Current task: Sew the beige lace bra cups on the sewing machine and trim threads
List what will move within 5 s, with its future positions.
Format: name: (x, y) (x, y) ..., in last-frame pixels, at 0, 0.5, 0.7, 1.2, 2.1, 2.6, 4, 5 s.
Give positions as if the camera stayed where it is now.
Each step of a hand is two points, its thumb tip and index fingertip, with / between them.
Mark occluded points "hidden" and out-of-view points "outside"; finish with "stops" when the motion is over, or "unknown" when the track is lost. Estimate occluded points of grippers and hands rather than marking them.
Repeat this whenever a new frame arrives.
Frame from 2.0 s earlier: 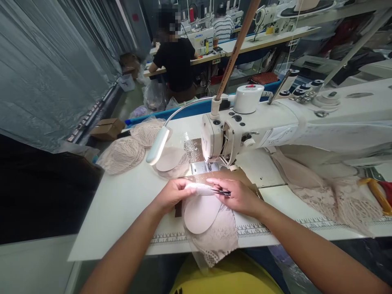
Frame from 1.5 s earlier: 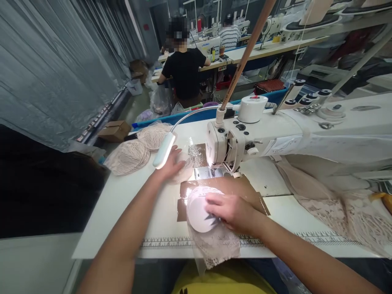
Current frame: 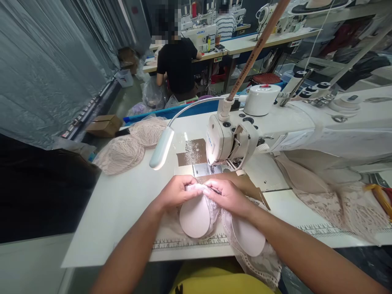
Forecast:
black thread snips: (214, 189) (207, 184) (207, 184) (205, 189) (210, 193) (210, 190) (214, 186) (215, 187)
beige lace bra cup with oval pad: (196, 214) (194, 214) (194, 214) (195, 216) (194, 221) (195, 220) (188, 203) (191, 212)
left hand: (202, 191)/(195, 193) (202, 190)/(202, 192) (202, 190)/(201, 193) (205, 194)/(199, 198) (206, 197)/(201, 201) (203, 198)/(197, 201) (186, 177)/(185, 181) (209, 200)/(208, 190)
right hand: (205, 189)/(205, 195) (212, 182)/(206, 184) (210, 187)/(205, 185) (205, 190)/(202, 191) (203, 197)/(199, 189) (203, 192)/(205, 196) (211, 193)/(204, 182) (209, 192)/(203, 187)

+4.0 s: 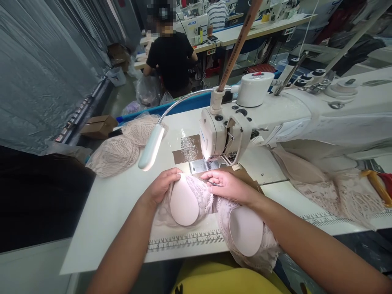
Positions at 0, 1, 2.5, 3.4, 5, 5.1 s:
beige lace bra cup with oval pad: (184, 202) (188, 210) (193, 219) (190, 221) hidden hidden
left hand: (182, 175)/(181, 179) (206, 197)/(204, 186) (201, 187)/(197, 191) (198, 190)/(196, 196) (115, 158)/(117, 152) (127, 160)/(124, 152)
right hand: (208, 190)/(200, 179) (206, 189)/(200, 184) (206, 186)/(203, 183) (210, 182)/(204, 179) (150, 153)/(143, 153) (158, 161)/(150, 161)

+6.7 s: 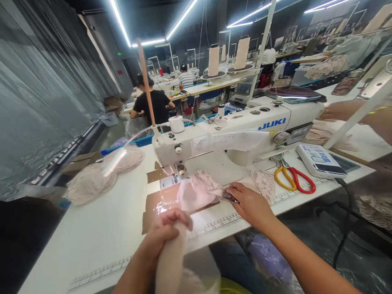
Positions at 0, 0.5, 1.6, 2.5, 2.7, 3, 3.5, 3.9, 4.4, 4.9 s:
black thread snips: (231, 197) hidden (148, 230) (231, 191) stops
beige lace bra cup: (199, 192) (198, 188) (117, 221) (147, 204) (140, 217) (139, 218) (141, 215) (139, 291) (187, 249) (221, 220)
beige lace bra cup: (176, 261) (114, 258) (137, 287) (84, 267) (84, 267) (97, 261) (81, 261) stops
left hand: (181, 233)/(183, 224) (62, 250)/(65, 239) (130, 273)/(133, 211) (156, 238)/(157, 218) (143, 257)/(146, 230) (103, 254)/(104, 236) (159, 253)/(152, 221) outside/(155, 284) outside outside/(187, 283)
right hand: (235, 198)/(226, 192) (213, 203)/(201, 198) (132, 236)/(141, 245) unknown

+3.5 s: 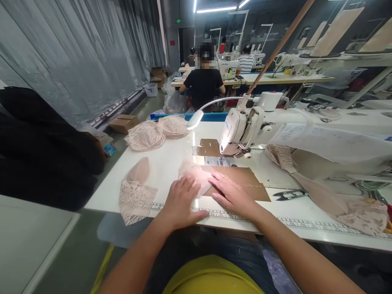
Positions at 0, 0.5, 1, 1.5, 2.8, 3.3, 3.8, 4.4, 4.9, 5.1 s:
beige lace bra cup: (196, 177) (206, 233) (252, 224) (293, 216) (242, 280) (228, 270) (230, 272) (224, 243) (241, 247) (228, 240)
left hand: (204, 215)/(200, 187) (206, 251)/(211, 235) (225, 271)/(237, 269) (208, 257)/(211, 249) outside/(229, 240) (223, 253)/(217, 269) (215, 250)/(209, 272) (222, 261)/(218, 232) (216, 272)/(216, 263) (229, 265)/(226, 239)
right hand: (214, 194)/(208, 180) (246, 234)/(238, 207) unknown

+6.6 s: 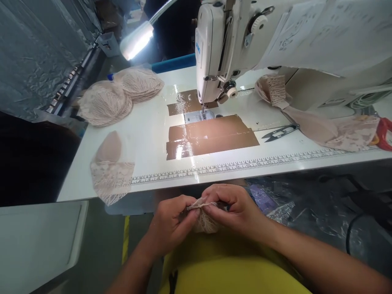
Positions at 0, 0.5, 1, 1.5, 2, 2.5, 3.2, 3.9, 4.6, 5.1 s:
beige lace bra cup: (205, 216) (203, 216) (204, 211) (206, 210) (212, 211) (218, 181) (207, 161) (186, 122) (188, 128) (189, 124)
left hand: (196, 212)/(201, 209) (197, 213)/(201, 209) (197, 204)/(197, 208) (199, 205)/(198, 205) (206, 204)/(202, 208) (214, 175)/(205, 177) (203, 139)/(196, 151) (212, 132)/(209, 135) (205, 123)/(209, 120) (202, 118)/(209, 114)
right hand: (208, 206)/(208, 213) (206, 208)/(207, 214) (206, 210)/(204, 204) (211, 207)/(205, 199) (210, 201)/(214, 207) (220, 165)/(223, 171) (211, 137)/(213, 145) (219, 119)/(212, 128) (216, 125)/(207, 126) (218, 121)/(208, 122)

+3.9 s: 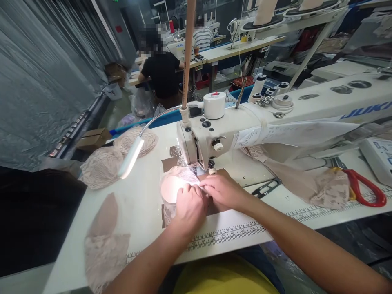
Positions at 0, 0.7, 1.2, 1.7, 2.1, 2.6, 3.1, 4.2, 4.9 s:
beige lace bra cup: (179, 186) (181, 190) (182, 186) (181, 184) (179, 181) (117, 213) stops
beige lace bra cup: (106, 243) (106, 243) (106, 243) (106, 243) (106, 243) (113, 238) (166, 261) (208, 227) (204, 268)
left hand: (204, 194)/(202, 195) (196, 185)/(200, 179) (193, 180)/(199, 174) (191, 178)/(196, 176) (186, 180)/(189, 169) (98, 219)/(92, 214) (149, 289)/(149, 268) (156, 264)/(145, 218) outside/(179, 248)
right hand: (208, 185)/(203, 192) (207, 184)/(199, 183) (208, 181)/(200, 180) (210, 182)/(198, 179) (206, 186)/(193, 182) (204, 189)/(195, 187) (171, 277)/(166, 233) (216, 293)/(215, 273) (196, 281)/(192, 274)

